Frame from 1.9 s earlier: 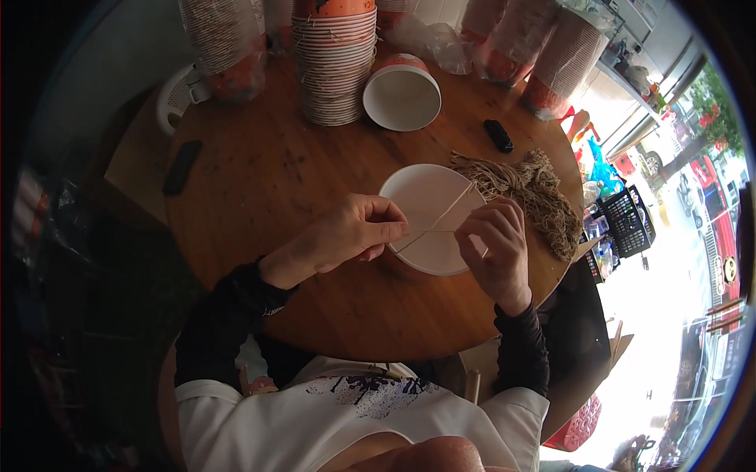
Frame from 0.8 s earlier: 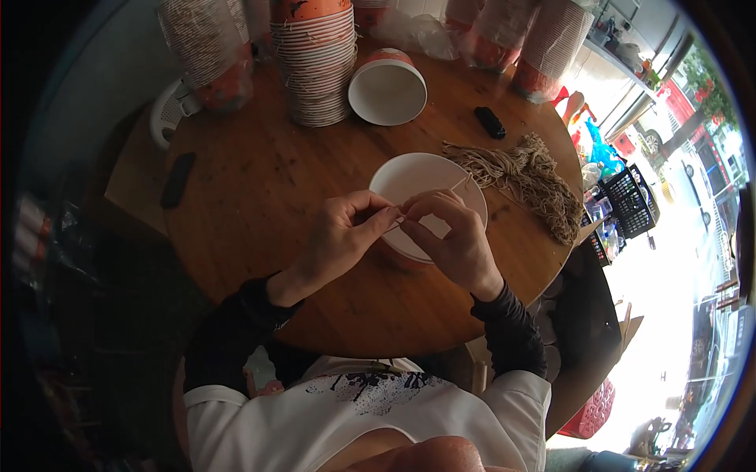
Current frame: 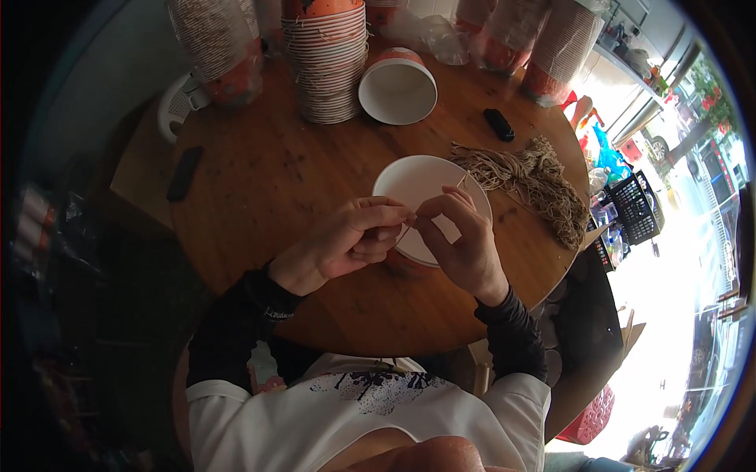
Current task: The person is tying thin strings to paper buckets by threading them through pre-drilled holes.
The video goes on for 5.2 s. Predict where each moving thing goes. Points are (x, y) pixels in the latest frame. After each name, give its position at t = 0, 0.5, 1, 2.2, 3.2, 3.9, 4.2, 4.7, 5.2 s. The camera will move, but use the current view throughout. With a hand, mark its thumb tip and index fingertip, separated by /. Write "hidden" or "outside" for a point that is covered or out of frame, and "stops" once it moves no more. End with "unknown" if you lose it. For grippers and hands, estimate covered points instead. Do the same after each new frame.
orange paper bucket: (428, 212) (426, 212) (421, 207) (424, 239) (399, 157) outside outside outside outside
thin tan string: (412, 218) (413, 222) (422, 214) (427, 216) (452, 106) hidden hidden hidden hidden
left hand: (401, 211)/(406, 223) (401, 215)/(411, 216) (404, 232)/(402, 233) (375, 234)/(373, 230) (341, 173)/(347, 163) outside outside outside (368, 86)/(366, 74)
right hand: (420, 225)/(422, 217) (434, 209)/(430, 203) (444, 196)/(441, 196) (501, 202)/(500, 189) (439, 230)/(430, 208) (440, 201)/(444, 169) (429, 206)/(428, 177) (432, 204)/(430, 179) (451, 187)/(451, 174)

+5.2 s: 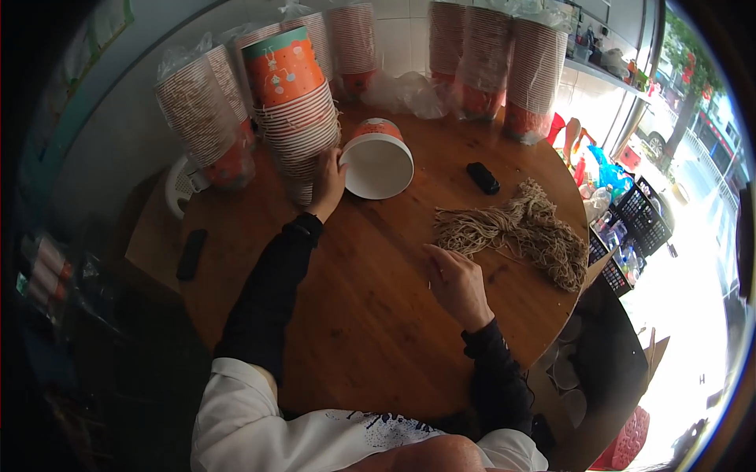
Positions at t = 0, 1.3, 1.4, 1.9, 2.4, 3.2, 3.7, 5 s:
orange paper bucket: (376, 162) (369, 184) (369, 186) (372, 197) (357, 228) (415, 216) stops
thin tan string: hidden hidden hidden hidden hidden (364, 287) (393, 285) (377, 303)
left hand: (348, 164)/(344, 152) (336, 201)/(331, 189) (340, 204)/(333, 189) (333, 208)/(327, 188) (311, 247)/(300, 223) (337, 289)/(368, 295) (362, 303)/(372, 308) (365, 293)/(366, 290)
right hand: (430, 261)/(428, 248) (405, 188)/(411, 187) (406, 190)/(410, 184) (407, 206)/(412, 181) (479, 234)/(480, 231) (366, 291)/(359, 281) (363, 313)/(351, 295) (381, 294)/(380, 290)

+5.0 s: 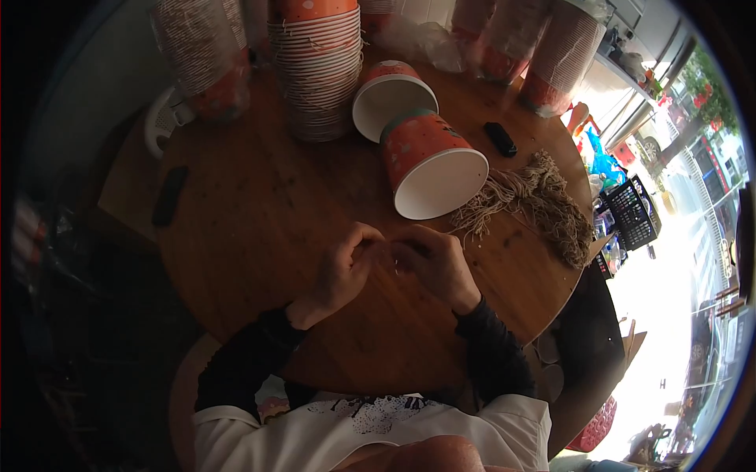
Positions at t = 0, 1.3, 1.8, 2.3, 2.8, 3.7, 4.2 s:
orange paper bucket: (432, 165) (379, 161) (391, 174) (392, 175) (391, 175) (393, 173) (381, 164)
thin tan string: (393, 257) (412, 202) (415, 213) (416, 212) (415, 214) (412, 214) (395, 233)
left hand: (380, 245)/(380, 241) (406, 223)/(401, 196) (401, 236)/(406, 210) (404, 238)/(401, 221) (405, 241)/(402, 223) (394, 220)/(398, 210) (378, 211)/(386, 250)
right hand: (400, 247)/(398, 243) (426, 202)/(422, 199) (424, 214)/(422, 213) (425, 217)/(424, 216) (423, 216)/(423, 214) (420, 219)/(422, 215) (408, 237)/(407, 228)

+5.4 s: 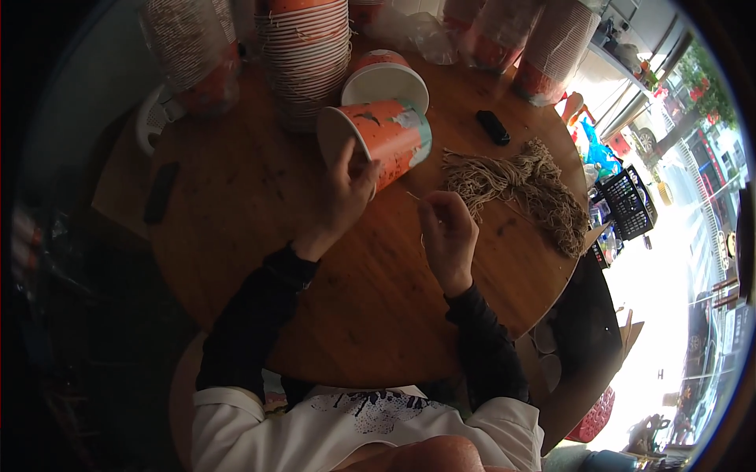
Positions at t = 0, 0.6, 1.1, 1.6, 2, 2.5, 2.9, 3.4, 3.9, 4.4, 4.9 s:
orange paper bucket: (373, 144) (401, 178) (396, 176) (387, 172) (372, 170) (360, 162) (358, 161) (361, 167) (360, 175) (343, 211) (300, 209)
thin tan string: (419, 218) (410, 205) (406, 209) hidden hidden hidden (405, 239) (399, 235) (391, 229) (340, 173) (388, 228)
left hand: (377, 164)/(366, 139) (393, 240)/(398, 221) (393, 246)/(395, 231) (403, 249)/(408, 222) (400, 199)/(410, 188) (400, 198)/(400, 191) (391, 209)/(392, 204) (405, 246)/(407, 242) (378, 221)/(385, 201) (333, 162)/(333, 159) (374, 178)/(371, 182)
right hand: (420, 206)/(425, 202) (415, 211)/(421, 205) (411, 214)/(418, 212) (405, 219)/(409, 205) (417, 209)/(419, 198) (408, 208)/(408, 195) (406, 206)/(409, 197) (402, 216)/(403, 218) (396, 209)/(390, 211) (362, 213)/(352, 212) (405, 195)/(394, 184)

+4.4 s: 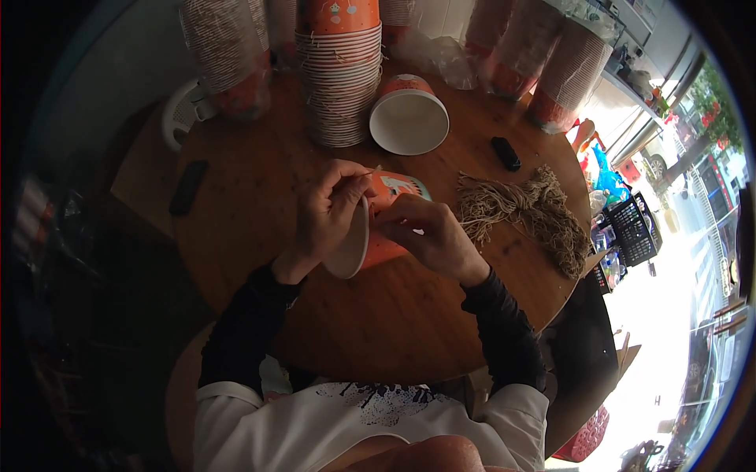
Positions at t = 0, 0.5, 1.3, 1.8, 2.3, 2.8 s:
orange paper bucket: (373, 222) (333, 217) (355, 216) stops
thin tan string: (373, 189) (410, 240) (418, 235) (415, 233) (413, 240) (418, 239)
left hand: (369, 179)/(368, 176) (401, 196)/(398, 199) (414, 195)/(418, 203) (409, 191)/(415, 200) (402, 200)/(402, 203) (404, 197)/(409, 196)
right hand: (389, 225)/(381, 223) (427, 213)/(418, 202) (433, 193)/(433, 185) (423, 210)/(425, 201) (451, 199)/(454, 198) (420, 209)/(414, 206)

